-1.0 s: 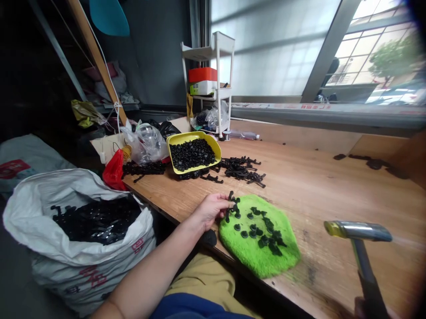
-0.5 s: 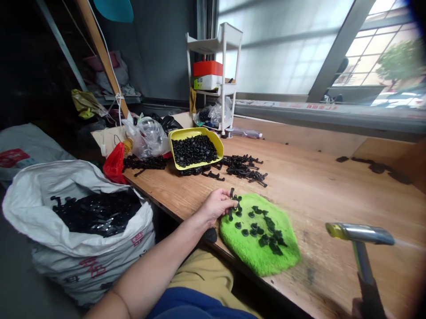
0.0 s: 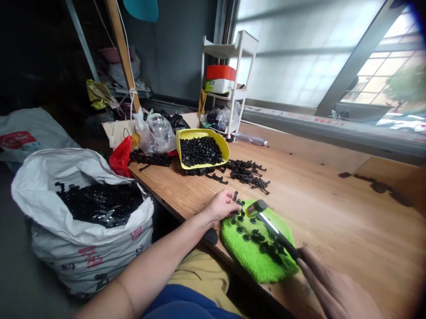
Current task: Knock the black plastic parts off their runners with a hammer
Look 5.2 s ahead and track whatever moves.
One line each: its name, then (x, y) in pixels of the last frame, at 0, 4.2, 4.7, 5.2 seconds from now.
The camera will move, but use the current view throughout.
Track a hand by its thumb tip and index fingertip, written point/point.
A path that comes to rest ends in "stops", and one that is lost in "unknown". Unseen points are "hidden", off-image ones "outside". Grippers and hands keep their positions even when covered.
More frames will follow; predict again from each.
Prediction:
black plastic runner with parts: (236, 206) (237, 228) (240, 233) (240, 231)
left hand: (242, 209)/(236, 200) (244, 223)/(238, 224) (249, 228)/(242, 228) (248, 225)/(241, 226)

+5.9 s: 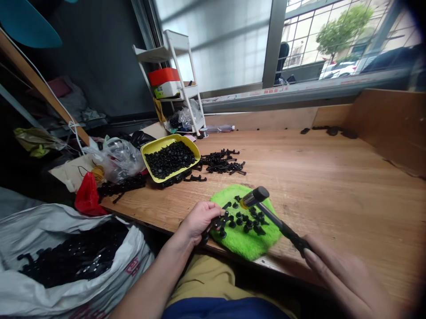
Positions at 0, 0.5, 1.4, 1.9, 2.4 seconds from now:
hammer with yellow tip and black handle: (281, 226) (275, 229) (267, 233) (277, 225) (287, 218)
black plastic runner with parts: (222, 220) (224, 221) (224, 221) (223, 210) (223, 210)
left hand: (228, 211)/(222, 216) (229, 214)/(223, 216) (228, 212)/(225, 216) (227, 201)/(228, 205) (224, 201)/(227, 204)
right hand: (310, 254)/(295, 245) (302, 259)/(288, 249) (295, 254)/(283, 246) unknown

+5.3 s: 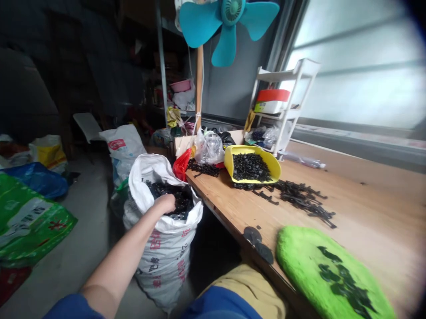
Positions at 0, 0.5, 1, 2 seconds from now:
black plastic runner with parts: (266, 197) (266, 197) (269, 199) (270, 213)
left hand: (174, 208)/(175, 208) (215, 190)/(210, 193) (276, 206)/(276, 206) (316, 255)/(325, 259)

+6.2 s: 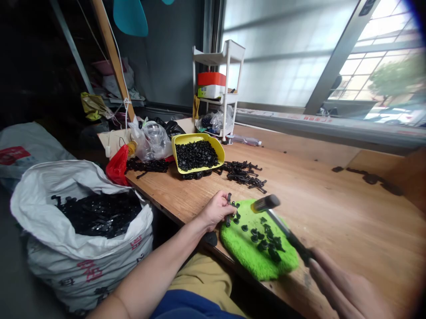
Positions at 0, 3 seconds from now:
hammer with yellow tip and black handle: (290, 235) (281, 246)
black plastic runner with parts: (232, 209) (241, 209)
left hand: (239, 210)/(232, 201) (250, 210)/(236, 201)
right hand: (315, 276)/(302, 251) (311, 280)/(300, 267)

